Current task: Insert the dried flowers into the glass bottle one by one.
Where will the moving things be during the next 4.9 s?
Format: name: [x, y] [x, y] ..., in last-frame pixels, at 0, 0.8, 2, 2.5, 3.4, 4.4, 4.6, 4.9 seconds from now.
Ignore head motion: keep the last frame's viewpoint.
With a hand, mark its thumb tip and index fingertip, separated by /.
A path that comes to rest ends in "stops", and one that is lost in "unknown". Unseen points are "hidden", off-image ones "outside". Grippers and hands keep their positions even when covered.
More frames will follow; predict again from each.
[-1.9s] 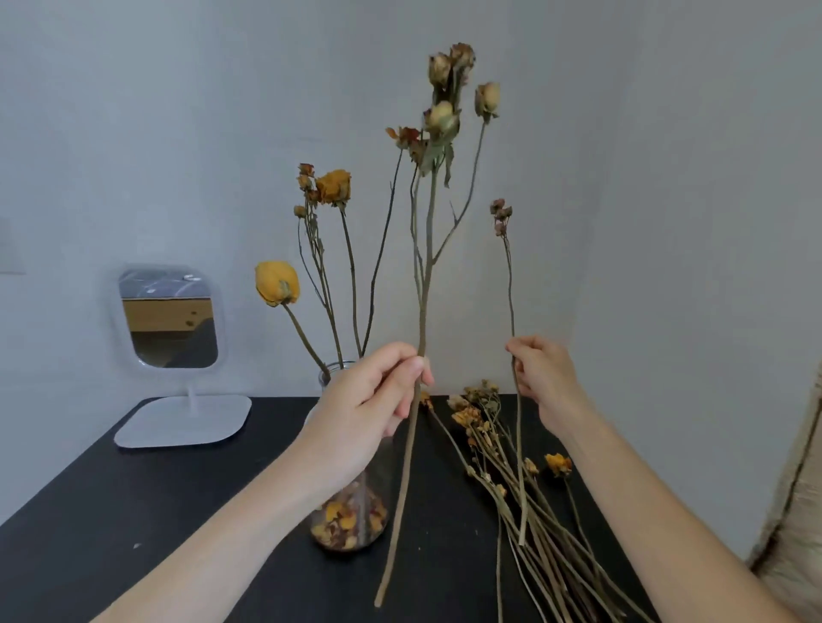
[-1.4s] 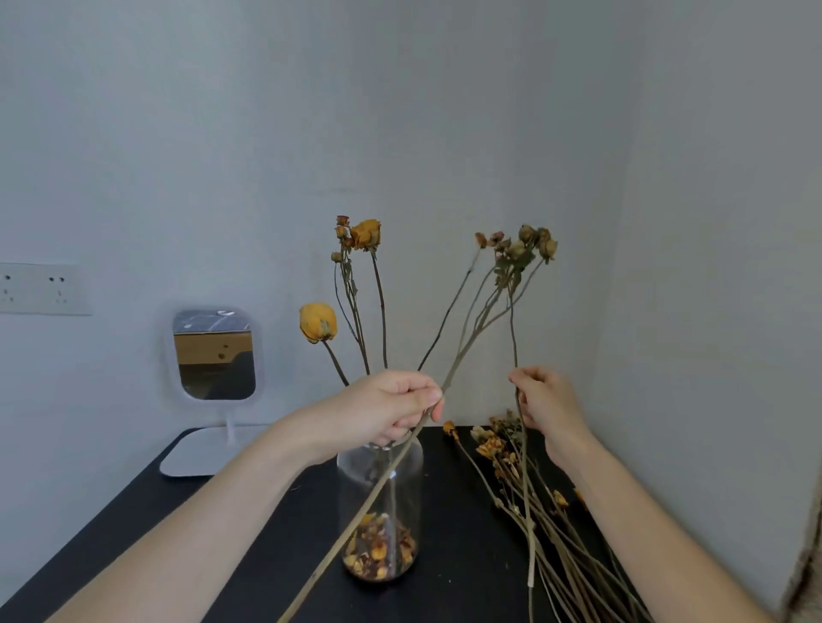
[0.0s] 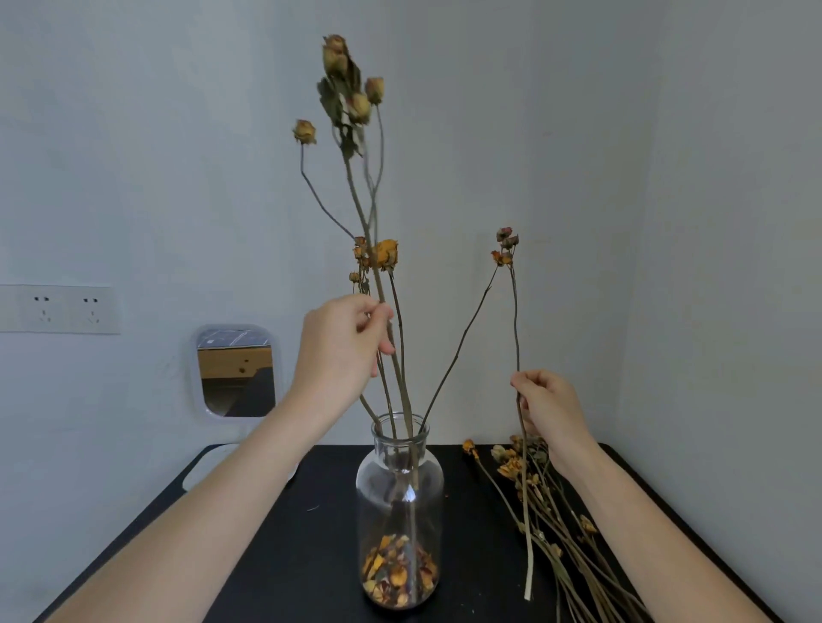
clear glass bottle: [399, 511] [403, 514] [408, 504] [407, 503] [407, 502] [400, 493] stops
branched dried cream rose spray with leaves: [376, 272] [424, 386] stops
dried pink rose spray: [520, 409] [547, 364] [609, 294] [537, 304] [444, 377] [428, 373] [439, 359] [439, 359]
left hand: [384, 299]/[396, 312] [401, 464]/[367, 430] [434, 456]/[405, 427] [436, 455]/[401, 424] [431, 453]/[402, 422] [414, 447]/[384, 408] [408, 495]/[385, 459] [533, 571]/[528, 568]
right hand: [514, 373]/[504, 379] [541, 359]/[533, 365] [570, 313]/[560, 319] [508, 322]/[498, 332] [435, 374]/[428, 389] [427, 375]/[425, 374] [463, 395]/[460, 391] [575, 494]/[571, 487]

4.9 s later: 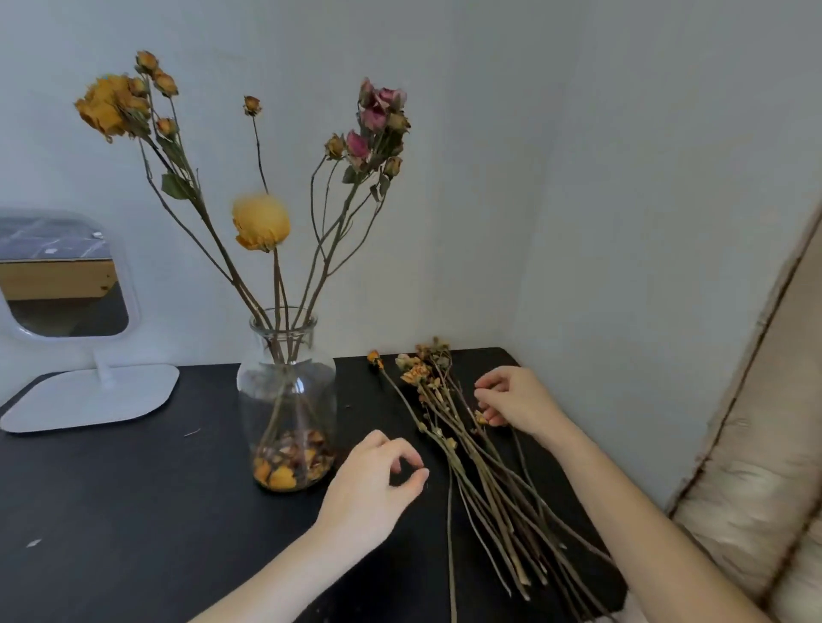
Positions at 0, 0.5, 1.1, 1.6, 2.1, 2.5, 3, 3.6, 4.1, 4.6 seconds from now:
long-stemmed dried orange rosebud: [443, 452] [448, 453] [442, 436] [432, 390] [457, 352] [524, 309] [48, 48] outside [314, 140] [286, 162]
dried white rose: hidden [467, 433] [470, 434] [501, 409] [518, 400] [520, 390] [460, 374] [434, 360] [436, 361] [438, 355]
left hand: [432, 466]/[427, 464] [423, 411]/[420, 431] [416, 396]/[421, 410] [420, 352]/[431, 359] [449, 320]/[462, 330] [526, 305]/[544, 320] [136, 146]/[186, 166] [124, 45]/[179, 70] [319, 153]/[321, 163] [316, 162]/[315, 173]
right hand: [475, 392]/[472, 387] [463, 423]/[464, 418] [455, 418]/[456, 416] [470, 369]/[469, 374] [491, 336]/[489, 344] [497, 330]/[492, 344] [445, 313]/[439, 317] [421, 307]/[416, 313] [421, 312]/[416, 318] [418, 316]/[416, 321]

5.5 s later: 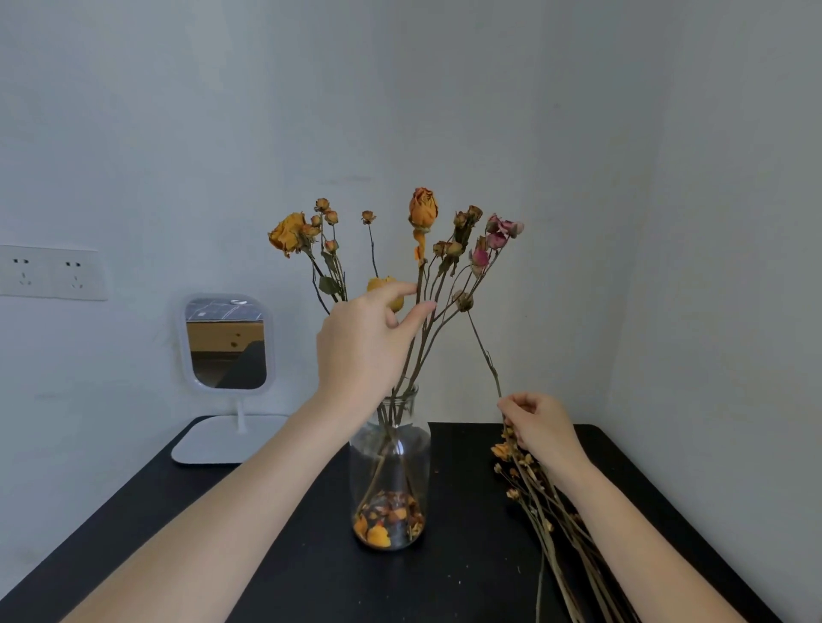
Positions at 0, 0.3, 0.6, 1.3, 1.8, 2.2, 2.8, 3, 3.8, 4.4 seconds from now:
clear glass bottle: [389, 471] [389, 471] [389, 471] [394, 470] [377, 477] [371, 474] [362, 475] [362, 475] [359, 473] [357, 470]
long-stemmed dried orange rosebud: [414, 340] [418, 334] [426, 321] [331, 345] stops
dried white rose: [514, 437] [510, 436] [508, 435] [514, 361] [515, 327] [535, 290] [570, 240] [563, 234] [394, 333] [387, 360]
left hand: [435, 294]/[422, 274] [430, 263]/[429, 267] [437, 293]/[427, 289] [419, 405]/[352, 373] [407, 421]/[354, 370] [391, 425]/[359, 377] [388, 422]/[349, 377] [396, 423]/[347, 372] [382, 423]/[360, 391] [382, 424]/[362, 388]
right hand: [498, 399]/[493, 402] [493, 401]/[490, 401] [499, 397]/[495, 396] [526, 326]/[516, 327] [528, 303]/[520, 305] [545, 275]/[536, 278] [574, 236]/[567, 236] [567, 231]/[559, 233] [391, 321]/[390, 330] [377, 341]/[375, 352]

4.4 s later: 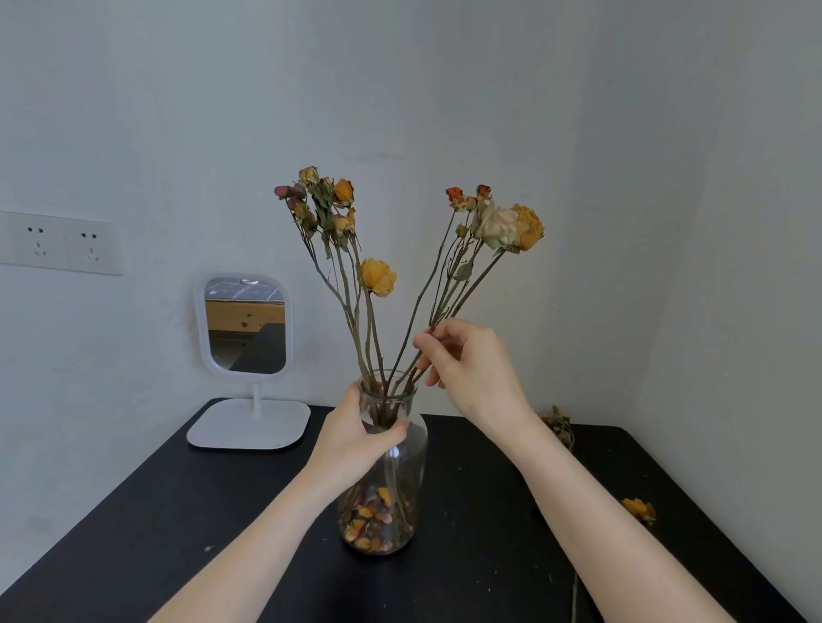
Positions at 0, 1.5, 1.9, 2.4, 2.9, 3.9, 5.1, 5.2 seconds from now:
dried dark red rosebud: hidden [579, 567] [578, 575] [539, 547] [538, 566] [523, 573] [512, 516] [488, 510]
small dried orange bud on forked stem: hidden hidden hidden hidden hidden [605, 526] [593, 431] [579, 431]
small dried yellow rose on long pale stem: hidden [692, 548] [688, 523] [710, 518] [689, 540] [658, 558] stops
left hand: [412, 420]/[390, 380] [584, 523]/[565, 541] [576, 514]/[567, 526] [551, 480]/[546, 489] [554, 492]/[548, 501] [532, 496]/[530, 507] [516, 454]/[532, 464] [491, 460]/[510, 466]
right hand: [415, 332]/[412, 344] [593, 525]/[607, 532] [599, 512]/[600, 520] [605, 477]/[609, 496] [584, 493]/[585, 512] [566, 477]/[567, 481] [593, 371]/[576, 383] [582, 363]/[564, 374]

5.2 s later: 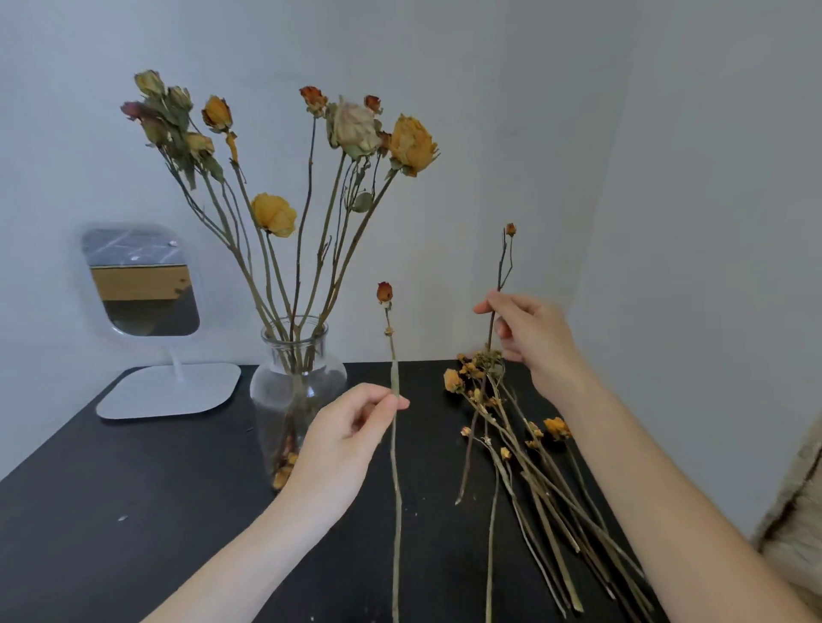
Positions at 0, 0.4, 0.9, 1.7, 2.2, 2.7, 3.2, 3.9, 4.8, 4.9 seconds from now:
dried dark red rosebud: [394, 443] [180, 341] [70, 150] [273, 315] [284, 358] stops
small dried orange bud on forked stem: [487, 360] [432, 366] [421, 371] [410, 379] [407, 311] [465, 218] [319, 310] [293, 322] [275, 356] [275, 356]
left hand: [392, 395]/[411, 399] [167, 316]/[196, 326] [50, 114]/[88, 121] [277, 273]/[278, 274] [285, 357]/[256, 336] [325, 358]/[288, 327] [328, 359]/[292, 329] [324, 361]/[292, 333] [315, 369]/[287, 330] [313, 369]/[285, 327]
right hand: [489, 292]/[472, 305] [431, 293]/[413, 308] [415, 293]/[399, 308] [402, 303]/[386, 319] [434, 255]/[412, 279] [486, 190]/[451, 214] [311, 290]/[309, 306] [282, 294]/[294, 291] [342, 328]/[361, 339] [376, 332]/[394, 348]

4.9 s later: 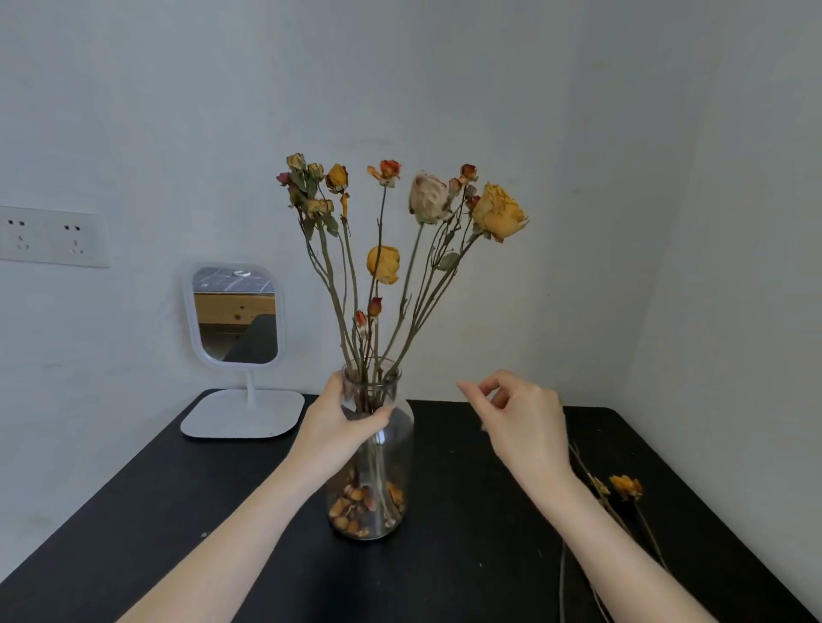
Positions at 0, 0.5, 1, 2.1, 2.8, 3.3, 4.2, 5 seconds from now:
short dried brown bud stem: [602, 551] [602, 551] [608, 568] [583, 527] [303, 403] [278, 289] [348, 370] [357, 395]
small dried yellow rose on long pale stem: [592, 485] [592, 485] [741, 543] [799, 517] [544, 488] [476, 461] [476, 443] [476, 372]
left hand: [394, 408]/[368, 365] [489, 517]/[491, 501] [574, 507]/[564, 526] [541, 461]/[548, 469] [275, 378]/[290, 379] [243, 251]/[255, 252] [345, 353]/[347, 351] [391, 397]/[347, 377]
right hand: [459, 378]/[472, 393] [585, 458]/[593, 470] [583, 509]/[592, 512] [592, 451]/[587, 462] [501, 404]/[493, 409] [484, 396]/[478, 398] [484, 398]/[479, 399] [484, 349]/[473, 350]

